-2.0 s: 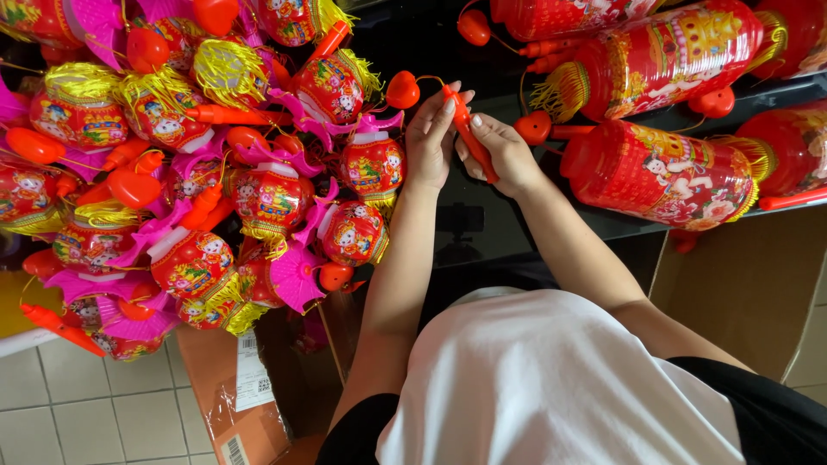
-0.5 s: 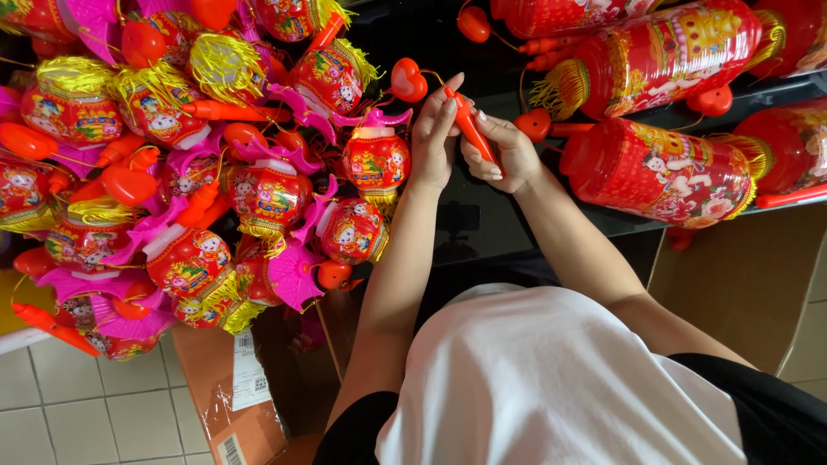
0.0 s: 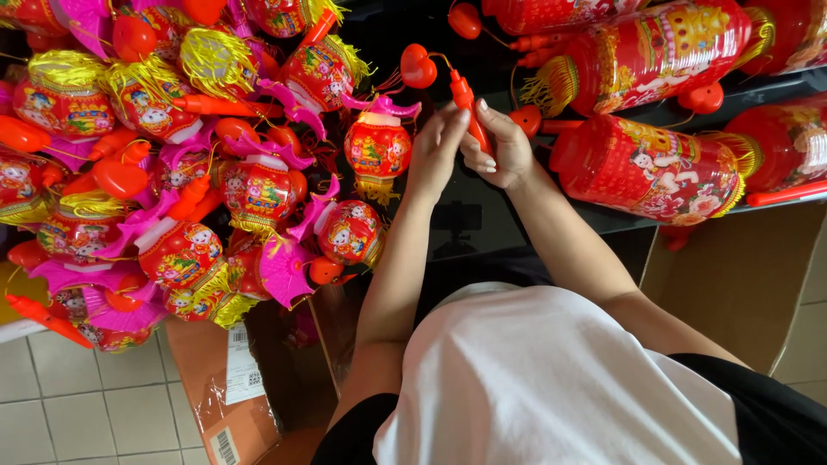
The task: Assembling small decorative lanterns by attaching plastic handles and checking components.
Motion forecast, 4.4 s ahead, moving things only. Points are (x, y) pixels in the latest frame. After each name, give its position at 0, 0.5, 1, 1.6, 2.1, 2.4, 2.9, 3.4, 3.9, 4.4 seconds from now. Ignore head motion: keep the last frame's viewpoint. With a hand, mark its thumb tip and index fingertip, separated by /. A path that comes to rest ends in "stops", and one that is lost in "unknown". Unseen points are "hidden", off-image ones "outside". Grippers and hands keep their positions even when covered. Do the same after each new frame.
small round red lantern with pink roof: (379, 146) (392, 129) (440, 113) (462, 159) (441, 155) (424, 146) (428, 148) stops
red plastic lantern handle: (470, 114) (479, 111) (484, 130) (552, 167) (511, 119) (485, 124) stops
left hand: (468, 116)/(463, 100) (426, 136)/(354, 104) (475, 141)/(392, 83) (479, 209)/(449, 131) (443, 176)/(427, 134) (423, 157)/(410, 129) (428, 156)/(415, 129) stops
right hand: (480, 102)/(455, 120) (489, 97)/(463, 116) (492, 139)/(470, 132) (575, 186)/(524, 180) (530, 115)/(490, 112) (492, 116)/(474, 119) (494, 112)/(475, 116) (489, 113)/(469, 113) stops

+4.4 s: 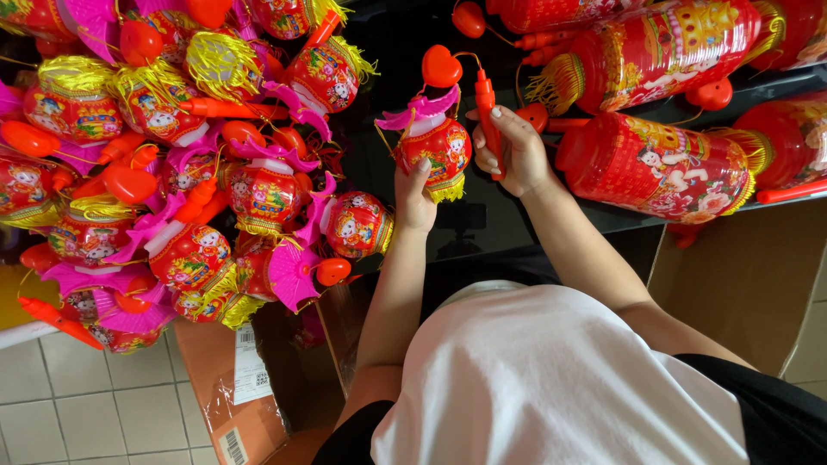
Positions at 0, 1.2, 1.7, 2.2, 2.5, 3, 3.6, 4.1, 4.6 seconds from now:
small round red lantern with pink roof: (434, 150) (435, 148) (435, 149) (435, 149) (437, 152) (460, 182) (466, 208) (463, 172) (455, 169)
red plastic lantern handle: (490, 123) (490, 121) (490, 122) (489, 122) (484, 137) (513, 177) (517, 185) (515, 159) (506, 156)
left hand: (431, 154)/(423, 131) (431, 154)/(423, 129) (432, 154)/(425, 129) (432, 154)/(425, 130) (447, 164)/(423, 134) (461, 206)/(449, 175) (449, 228)/(455, 229) (459, 179)/(452, 161) (442, 163)/(443, 160)
right hand: (492, 112)/(471, 111) (495, 106)/(473, 112) (496, 106)/(473, 112) (491, 112)/(472, 113) (489, 132)/(478, 127) (523, 208)/(511, 183) (533, 223)/(515, 217) (518, 146)/(510, 149) (513, 135)/(500, 143)

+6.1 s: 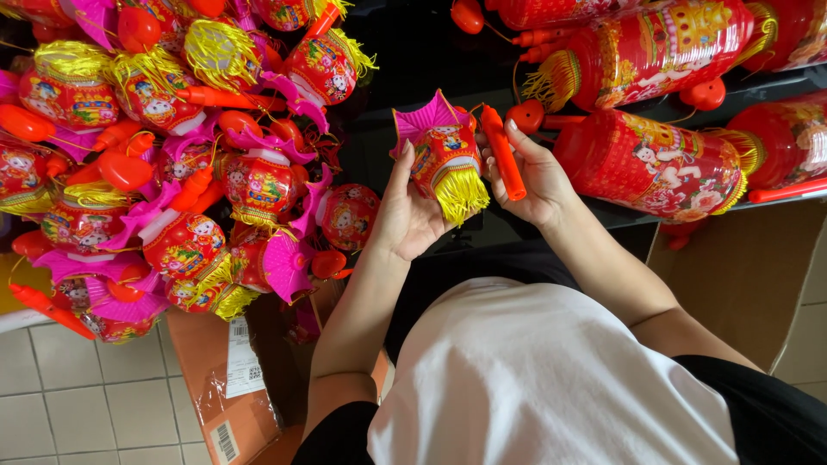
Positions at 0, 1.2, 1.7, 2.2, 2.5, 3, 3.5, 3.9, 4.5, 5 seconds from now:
small round red lantern with pink roof: (443, 155) (465, 177) (459, 193) (435, 141) (419, 131) (373, 123) stops
red plastic lantern handle: (503, 154) (517, 161) (532, 154) (497, 141) (493, 138) (499, 138) (471, 128) (465, 128) (473, 127) (473, 128)
left hand: (410, 135)/(452, 155) (466, 207)/(454, 176) (474, 220)/(446, 161) (457, 165)/(396, 126) (461, 154)/(424, 125) (497, 122)/(497, 100) (452, 114)/(458, 93) (445, 115)/(452, 93) stops
right hand: (509, 120)/(480, 138) (520, 187)/(516, 163) (522, 176)/(519, 152) (501, 128)/(484, 126) (498, 122)/(479, 124) (500, 130)/(488, 130) (486, 144)/(475, 131) (488, 141)/(483, 136) (495, 136)/(490, 149) (491, 140)/(487, 139)

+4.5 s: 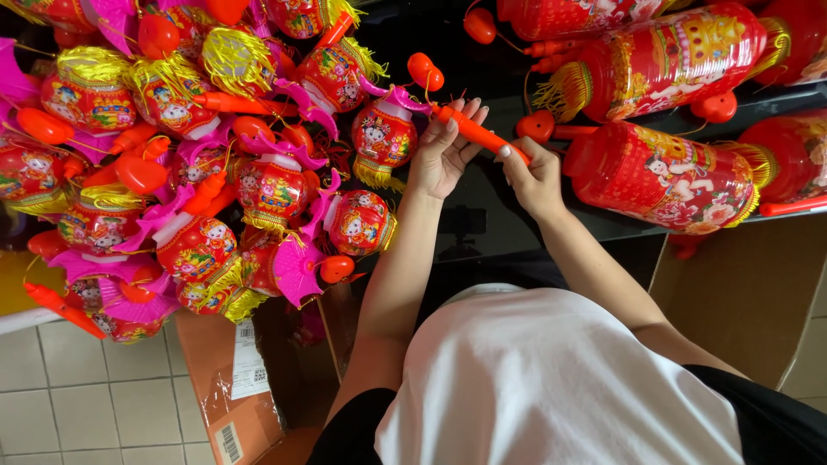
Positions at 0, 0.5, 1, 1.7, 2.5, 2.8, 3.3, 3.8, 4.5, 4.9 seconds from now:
small round red lantern with pink roof: (384, 134) (384, 134) (384, 134) (384, 134) (384, 134) (384, 134) (386, 112) stops
red plastic lantern handle: (481, 136) (481, 137) (481, 138) (481, 135) (480, 136) (478, 149) (464, 182) (454, 126) (464, 140) (481, 122)
left hand: (455, 122)/(462, 101) (454, 122)/(461, 101) (452, 121)/(462, 103) (452, 121)/(459, 102) (447, 119)/(454, 101) (442, 113)/(452, 97) (427, 108)/(450, 102) (449, 108)/(468, 108) (442, 102)/(464, 103) (435, 108)/(457, 105)
right hand: (503, 145)/(497, 157) (499, 149)/(495, 148) (497, 151)/(493, 158) (500, 151)/(501, 153) (495, 153)/(506, 142) (486, 166)/(496, 151) (458, 193)/(457, 180) (443, 116)/(460, 109) (450, 158)/(462, 131) (466, 142)/(481, 120)

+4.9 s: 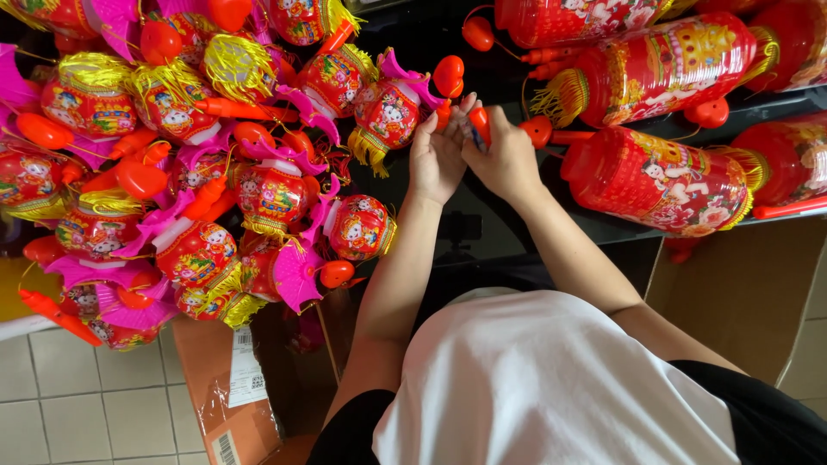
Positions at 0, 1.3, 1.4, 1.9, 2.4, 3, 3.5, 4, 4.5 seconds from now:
red plastic lantern handle: (481, 125) (517, 121) (514, 142) (489, 157) (487, 157) (485, 152) (484, 156) (488, 153) (488, 149)
left hand: (436, 112)/(457, 109) (452, 123)/(458, 111) (445, 117)/(461, 112) (453, 122)/(461, 104) (446, 120)/(451, 114) (449, 122)/(456, 113) (458, 128)/(455, 113) (465, 125)/(460, 103) (468, 126)/(463, 104)
right hand: (466, 145)/(480, 123) (507, 116)/(506, 97) (506, 142)/(507, 124) (489, 170)/(503, 167) (492, 169)/(501, 168) (495, 168)/(504, 164) (490, 171)/(496, 165) (484, 167)/(498, 151) (486, 165)/(503, 150)

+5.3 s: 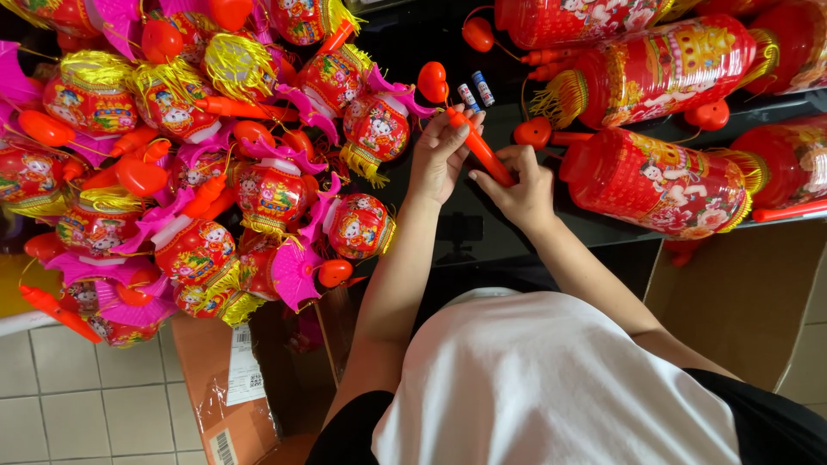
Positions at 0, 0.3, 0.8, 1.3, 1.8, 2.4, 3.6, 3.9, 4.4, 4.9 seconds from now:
small round red lantern with pink roof: (376, 125) (376, 125) (376, 125) (376, 125) (376, 125) (376, 125) (386, 146) (450, 175) (384, 240) (247, 250)
red plastic lantern handle: (483, 151) (481, 147) (482, 145) (483, 142) (485, 142) (489, 145) (486, 120) (537, 151) (465, 129) (268, 204)
left hand: (469, 128)/(462, 107) (468, 129)/(463, 108) (468, 130)/(461, 106) (469, 129)/(463, 104) (471, 128)/(465, 103) (481, 132)/(478, 116) (486, 181)/(490, 175) (445, 235)/(384, 188) (459, 261)/(409, 190) (278, 240)/(268, 230)
right hand: (479, 171)/(500, 153) (489, 163)/(497, 161) (491, 158)/(493, 163) (491, 156)/(494, 151) (494, 151)/(494, 154) (496, 155)/(495, 156) (496, 144)/(500, 120) (554, 169)/(543, 136) (475, 169)/(459, 157) (286, 227)/(281, 215)

